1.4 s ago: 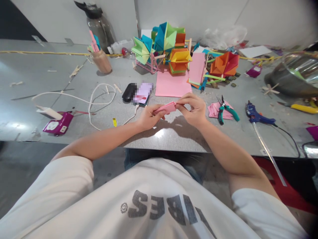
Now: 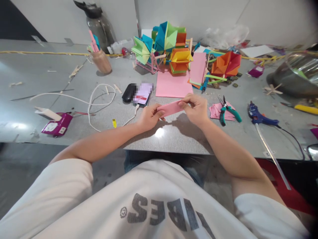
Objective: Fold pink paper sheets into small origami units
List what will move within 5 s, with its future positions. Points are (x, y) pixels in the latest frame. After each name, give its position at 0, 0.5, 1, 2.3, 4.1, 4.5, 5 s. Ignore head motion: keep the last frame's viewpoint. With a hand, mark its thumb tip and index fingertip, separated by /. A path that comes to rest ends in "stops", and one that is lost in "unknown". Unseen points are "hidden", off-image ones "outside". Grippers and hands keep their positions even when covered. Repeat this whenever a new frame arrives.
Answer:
folded pink paper strip: (171, 108) (170, 104) (169, 108) (166, 109) (235, 103) (228, 107) (222, 110)
teal-handled pliers: (226, 110) (226, 110) (226, 110) (226, 110) (226, 110) (258, 102) (227, 109)
left hand: (167, 110)/(164, 112) (159, 108)/(159, 113) (160, 107)/(151, 118) (162, 112)/(159, 105) (223, 102)/(226, 99) (218, 106)/(221, 106) (218, 105)/(220, 103)
right hand: (178, 101)/(180, 105) (179, 102)/(182, 112) (179, 107)/(186, 116) (176, 110)/(178, 116) (228, 114)/(223, 111) (257, 107)/(254, 104) (232, 112)/(230, 110)

